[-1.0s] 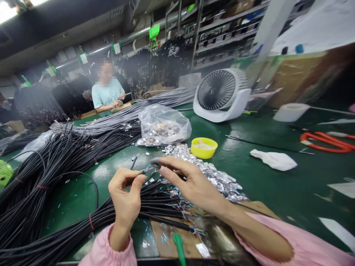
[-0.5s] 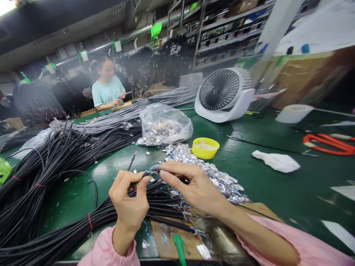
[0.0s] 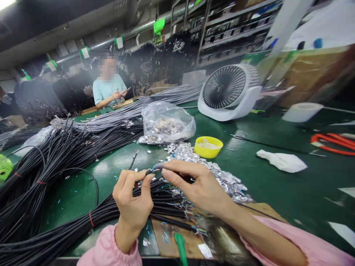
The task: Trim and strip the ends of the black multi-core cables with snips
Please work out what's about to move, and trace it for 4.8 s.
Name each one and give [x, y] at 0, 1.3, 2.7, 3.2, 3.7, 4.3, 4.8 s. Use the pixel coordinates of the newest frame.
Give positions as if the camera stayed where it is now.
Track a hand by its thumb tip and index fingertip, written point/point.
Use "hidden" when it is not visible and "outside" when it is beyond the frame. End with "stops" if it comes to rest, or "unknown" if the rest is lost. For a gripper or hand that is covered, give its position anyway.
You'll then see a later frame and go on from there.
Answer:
small dark snips: [186, 178] [187, 176] [171, 165] [187, 167] [176, 173] [183, 173] [180, 168]
left hand: [146, 174]/[148, 176] [148, 172]/[151, 179] [152, 168]/[153, 186] [153, 168]/[152, 185] [151, 168]/[154, 183] [153, 170]/[154, 179] [150, 169]/[154, 182]
right hand: [160, 168]/[153, 175] [163, 165]/[158, 172] [166, 161]/[167, 168] [166, 160]/[162, 159] [168, 166]/[160, 167] [165, 164]/[162, 166] [162, 167]/[164, 176]

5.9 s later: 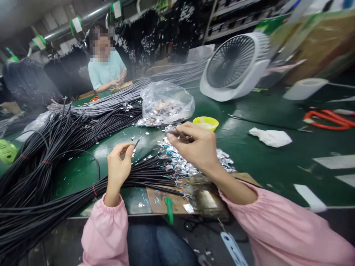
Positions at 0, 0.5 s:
small dark snips: [183, 137] [170, 147]
black cable bundle with red tie: [101, 188] [100, 196]
left hand: [132, 147]/[135, 148] [107, 199]/[100, 183]
right hand: [169, 135]/[169, 141] [162, 149]/[160, 149]

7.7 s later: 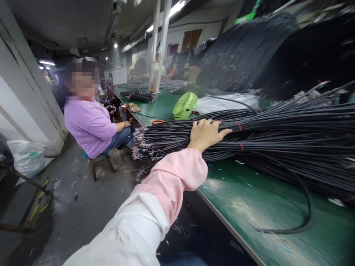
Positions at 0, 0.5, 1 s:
black cable bundle with red tie: [244, 126] [239, 126] [250, 120]
left hand: [229, 129]/[219, 124] [228, 131]/[217, 126] [239, 118]/[231, 114]

